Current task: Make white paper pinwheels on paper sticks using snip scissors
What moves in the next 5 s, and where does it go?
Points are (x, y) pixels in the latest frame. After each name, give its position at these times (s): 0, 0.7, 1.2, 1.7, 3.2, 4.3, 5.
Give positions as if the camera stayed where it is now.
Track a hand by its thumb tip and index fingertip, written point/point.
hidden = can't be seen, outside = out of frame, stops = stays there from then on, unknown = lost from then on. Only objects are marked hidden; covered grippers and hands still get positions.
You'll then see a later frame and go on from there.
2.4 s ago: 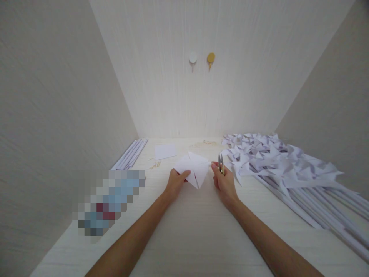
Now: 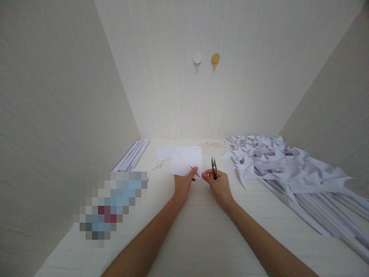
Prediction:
white paper square with diagonal slits: (186, 161) (189, 160) (189, 160) (187, 160) (176, 160) (198, 158) (188, 159)
small metal snip scissors: (214, 169) (211, 170) (210, 170) (210, 167) (197, 173) (224, 166) (210, 171)
left hand: (197, 167)/(193, 166) (198, 168)/(195, 167) (199, 168)/(194, 165) (199, 168)/(196, 170) (189, 164)/(188, 164) (194, 166)/(193, 165) (195, 166)/(190, 161)
right hand: (202, 174)/(204, 177) (198, 175)/(202, 178) (199, 174)/(203, 178) (204, 169)/(204, 175) (201, 174)/(202, 187) (212, 167)/(213, 171) (198, 177)/(200, 177)

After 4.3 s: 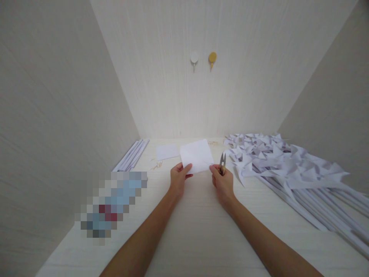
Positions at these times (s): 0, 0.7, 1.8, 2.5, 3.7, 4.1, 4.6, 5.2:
white paper square with diagonal slits: (196, 156) (186, 157) (190, 158) (179, 156) (175, 157) stops
small metal snip scissors: (223, 164) (208, 169) (210, 167) (203, 172) (193, 173) stops
left hand: (193, 164)/(192, 163) (193, 165)/(189, 160) (196, 166)/(192, 162) (189, 163)/(186, 162) (187, 161)/(184, 161) stops
right hand: (210, 165)/(212, 169) (197, 176)/(198, 176) (197, 172)/(202, 175) (203, 167)/(197, 176) (196, 174)/(197, 187) stops

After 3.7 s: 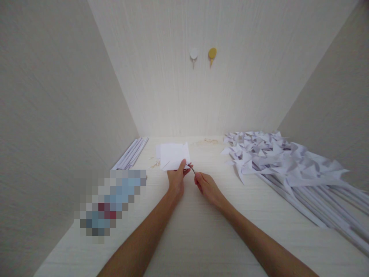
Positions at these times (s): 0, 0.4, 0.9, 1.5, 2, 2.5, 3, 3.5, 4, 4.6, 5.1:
white paper square with diagonal slits: (175, 155) (175, 156) (175, 156) (175, 156) (189, 155) (193, 157) (187, 157) (182, 158) (184, 156) (186, 156) (187, 157)
small metal snip scissors: (193, 171) (193, 171) (194, 171) (193, 170) (208, 167) (206, 169) (204, 170) (202, 170) (205, 170) (206, 168) (207, 167)
left hand: (186, 159)/(183, 159) (187, 159)/(184, 159) (187, 160)/(184, 160) (186, 159)/(183, 159) (197, 164)/(192, 159) (194, 163)/(193, 162) (192, 162)/(186, 156) (187, 161)/(181, 158) (190, 161)/(184, 159) (192, 162)/(186, 158) (193, 163)/(185, 158)
right hand: (196, 171)/(197, 185) (196, 171)/(196, 185) (196, 171)/(197, 185) (195, 172)/(196, 185) (196, 171)/(199, 177) unknown

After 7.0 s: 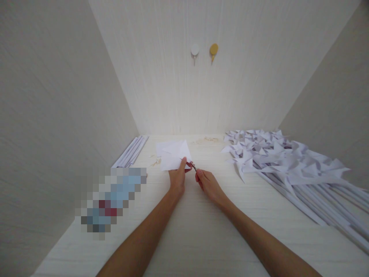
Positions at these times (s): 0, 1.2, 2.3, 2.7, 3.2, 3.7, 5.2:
white paper square with diagonal slits: (176, 155) (192, 153) (187, 155) (189, 154) (188, 155) stops
small metal snip scissors: (194, 168) hidden (207, 166) stops
left hand: (186, 157)/(187, 160) (191, 159)/(189, 159) (194, 160)/(190, 157) (196, 161)/(192, 159) stops

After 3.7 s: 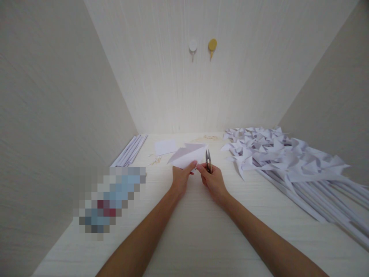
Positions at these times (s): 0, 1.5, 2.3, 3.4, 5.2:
white paper square with diagonal slits: (188, 155) (185, 154) (180, 154) (173, 153) (206, 171)
small metal snip scissors: (208, 162) (209, 162) (203, 163) (193, 168) hidden
left hand: (196, 161)/(192, 158) (196, 160)/(192, 160) (192, 158)/(188, 157) (186, 156)/(182, 155) (194, 186)/(211, 178)
right hand: (197, 164)/(199, 170) (197, 164)/(199, 170) (201, 162)/(197, 170) (196, 169)/(196, 183) unknown

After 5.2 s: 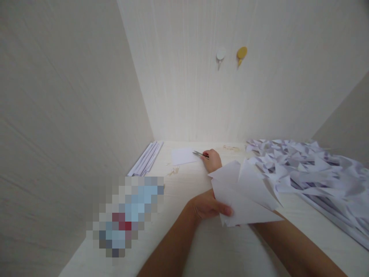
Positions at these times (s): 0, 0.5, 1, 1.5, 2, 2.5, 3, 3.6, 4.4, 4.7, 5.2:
white paper square with diagonal slits: (243, 194) (239, 186) (210, 164) (218, 170) (219, 170) (217, 169) (219, 169) (222, 172) stops
left hand: (233, 214)/(248, 203) (234, 207)/(239, 196) (221, 175)/(216, 169) (228, 183)/(224, 177) (228, 184)/(224, 175) (227, 182)/(222, 173) (230, 184)/(224, 174) (230, 182)/(222, 182) (225, 181)/(221, 176) (226, 181)/(221, 179) (226, 181)/(220, 175)

